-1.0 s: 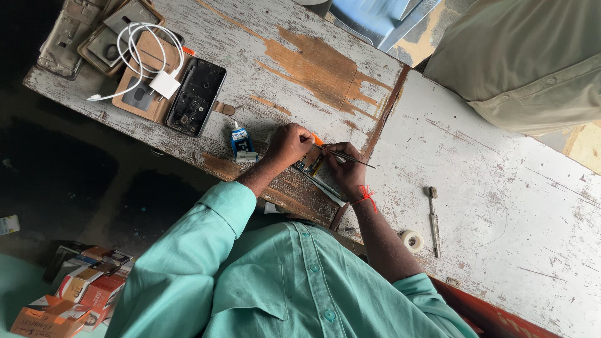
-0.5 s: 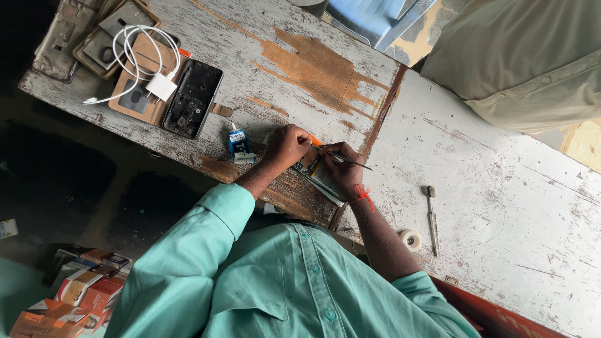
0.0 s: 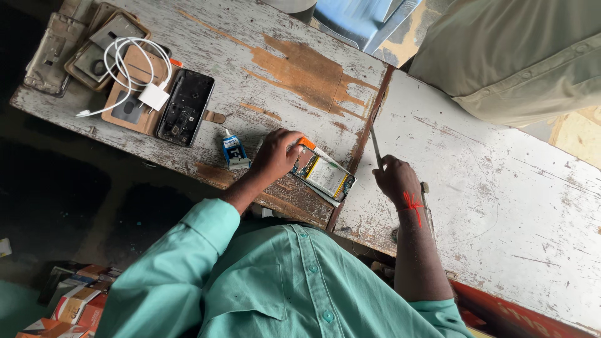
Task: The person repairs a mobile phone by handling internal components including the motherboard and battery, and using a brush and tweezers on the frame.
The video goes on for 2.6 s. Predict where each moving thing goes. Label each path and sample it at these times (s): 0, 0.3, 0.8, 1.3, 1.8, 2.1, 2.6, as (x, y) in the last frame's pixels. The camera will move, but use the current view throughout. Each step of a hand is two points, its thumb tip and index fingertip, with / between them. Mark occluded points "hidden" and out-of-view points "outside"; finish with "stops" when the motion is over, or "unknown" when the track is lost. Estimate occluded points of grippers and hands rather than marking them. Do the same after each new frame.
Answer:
opened phone with exposed battery: (322, 174) (323, 173) (322, 175) (322, 176) (316, 176) (317, 175) (308, 173)
left hand: (299, 148)/(300, 137) (303, 179)/(304, 160) (301, 183)/(306, 153) (296, 176)/(308, 151) (296, 178)/(313, 157) (295, 180)/(310, 158) (181, 148)/(169, 138)
right hand: (372, 169)/(380, 165) (338, 166)/(336, 159) (316, 148)/(316, 147) (323, 157)/(330, 153) (340, 169)/(347, 166) (348, 174)/(353, 157) (307, 191)/(318, 163)

